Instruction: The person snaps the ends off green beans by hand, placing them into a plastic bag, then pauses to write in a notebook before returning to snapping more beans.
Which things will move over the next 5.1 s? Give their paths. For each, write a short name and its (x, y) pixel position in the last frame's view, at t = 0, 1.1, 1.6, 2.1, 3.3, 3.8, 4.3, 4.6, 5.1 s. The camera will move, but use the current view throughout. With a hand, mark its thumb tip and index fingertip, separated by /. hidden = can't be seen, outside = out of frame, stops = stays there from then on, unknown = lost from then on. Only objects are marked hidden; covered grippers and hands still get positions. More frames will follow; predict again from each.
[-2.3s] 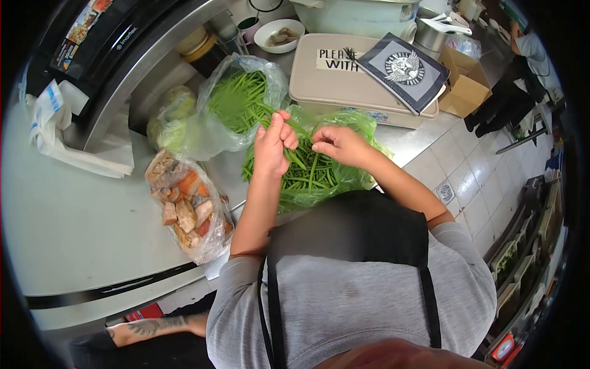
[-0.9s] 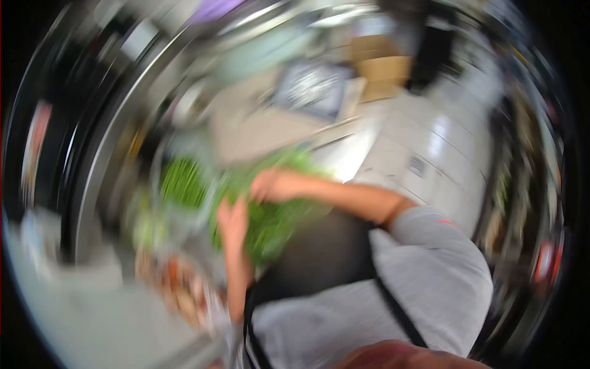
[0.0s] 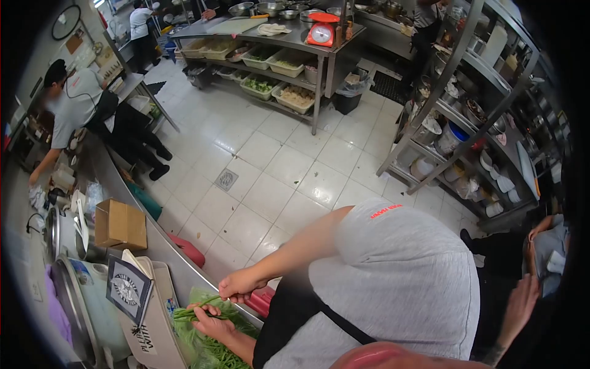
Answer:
notebook with dark emblem cover: (129, 289) (129, 289) (129, 289) (129, 285) (138, 316) (136, 312) (141, 315) stops
handful of green beans: (195, 311) (186, 326) outside hidden hidden hidden hidden hidden hidden
left hand: (194, 307)/(195, 304) (192, 318)/(188, 318) outside (141, 300)/(125, 304) (141, 326)/(139, 306) (135, 303)/(128, 303) (141, 300)/(142, 302) (191, 317)/(189, 319) (218, 321)/(203, 327)
right hand: (221, 298)/(225, 300) (223, 251)/(224, 247) (182, 309)/(179, 306) (229, 264)/(226, 260) (288, 220)/(288, 216) (286, 218)/(288, 215) (302, 216)/(304, 216) (300, 218)/(303, 217) (279, 202)/(280, 199)

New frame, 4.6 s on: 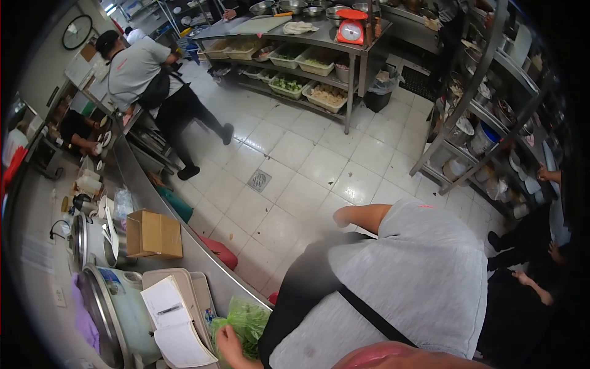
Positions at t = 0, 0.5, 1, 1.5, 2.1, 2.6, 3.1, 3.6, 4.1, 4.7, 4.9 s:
black pen: (170, 310) (170, 310) (170, 310) (170, 310) (170, 310) (170, 310) (166, 312) (229, 348) (154, 290) (134, 296) (138, 296)
left hand: (230, 327)/(227, 328) (257, 330)/(242, 336) (262, 332)/(247, 341) (267, 335)/(251, 341) (270, 353)/(253, 355) (272, 352)/(259, 352) (274, 349)/(259, 350) (252, 357)/(243, 357) (222, 348)/(228, 346) (171, 312)/(163, 311) (171, 312)/(163, 310)
right hand: (341, 223)/(342, 222) (320, 209)/(320, 205) (296, 205)/(297, 204) (196, 299)/(181, 295) (266, 335)/(257, 333) (200, 331)/(200, 326) (173, 308)/(168, 303) (232, 354)/(234, 350) (152, 295)/(159, 300) (139, 308)/(142, 303) (144, 306)/(145, 302)

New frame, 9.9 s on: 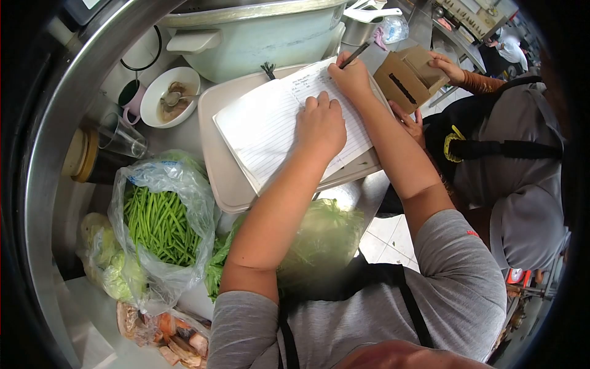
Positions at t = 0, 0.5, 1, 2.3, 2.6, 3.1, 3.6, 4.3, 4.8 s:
black pen: (350, 59) (349, 59) (350, 58) (350, 58) (350, 58) (351, 58) (352, 58) (326, 70) (355, 83)
left hand: (339, 121)/(333, 104) (339, 121)/(333, 105) (339, 120)/(333, 104) (339, 121)/(333, 105) (340, 121)/(333, 107) (340, 121)/(333, 106) (339, 121)/(333, 106) (329, 118)/(321, 108) (338, 115)/(325, 110)
right hand: (332, 67)/(338, 70) (331, 67)/(338, 70) (332, 67)/(339, 70) (332, 67)/(339, 68) (332, 67)/(339, 69) (334, 65)/(340, 68) (334, 66)/(341, 68) (307, 71)/(313, 81) (351, 92)/(351, 101)

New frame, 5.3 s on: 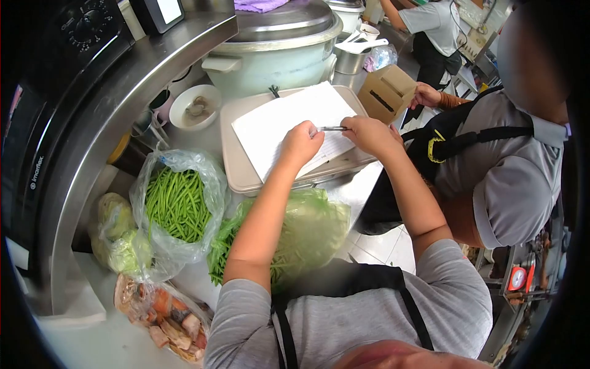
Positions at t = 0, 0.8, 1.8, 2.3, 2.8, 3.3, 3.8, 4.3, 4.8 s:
black pen: (332, 129) (331, 139) (341, 121) (342, 130) stops
handful of green beans: hidden hidden hidden hidden hidden (290, 254) (283, 255) (255, 252) (219, 252)
left hand: (322, 136)/(313, 138) (323, 147)/(315, 148) (276, 183)/(277, 176) (281, 246)/(280, 237) (276, 243)/(275, 237) (290, 258)/(290, 255) (281, 255)/(281, 253) (237, 248)/(241, 245) (213, 244)/(217, 246)
right hand: (345, 133)/(347, 128) (341, 142)/(343, 137) (351, 134)/(347, 120) (294, 215)/(286, 207) (313, 208)/(313, 169) (300, 258)/(302, 250) (289, 256)/(293, 254) (281, 260)/(286, 255) (289, 233)/(286, 233)

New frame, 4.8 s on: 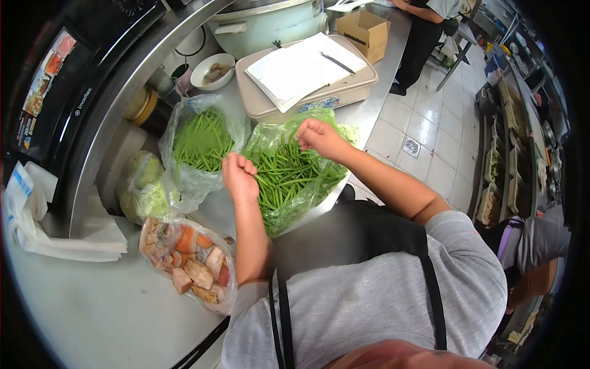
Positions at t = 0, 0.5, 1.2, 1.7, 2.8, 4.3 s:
handful of green beans: (240, 162) (282, 168) (264, 153) (259, 152) (294, 160) (260, 155)
left hand: (234, 154)/(238, 157) (295, 175)/(287, 172) (275, 155)/(266, 150) (263, 146)/(264, 145) (298, 163)/(290, 160) (258, 144)/(263, 146)
right hand: (299, 135)/(298, 137) (329, 152)/(327, 147) (312, 150)/(314, 140) (296, 149)/(290, 138) (308, 152)/(306, 149) (284, 169)/(288, 167)

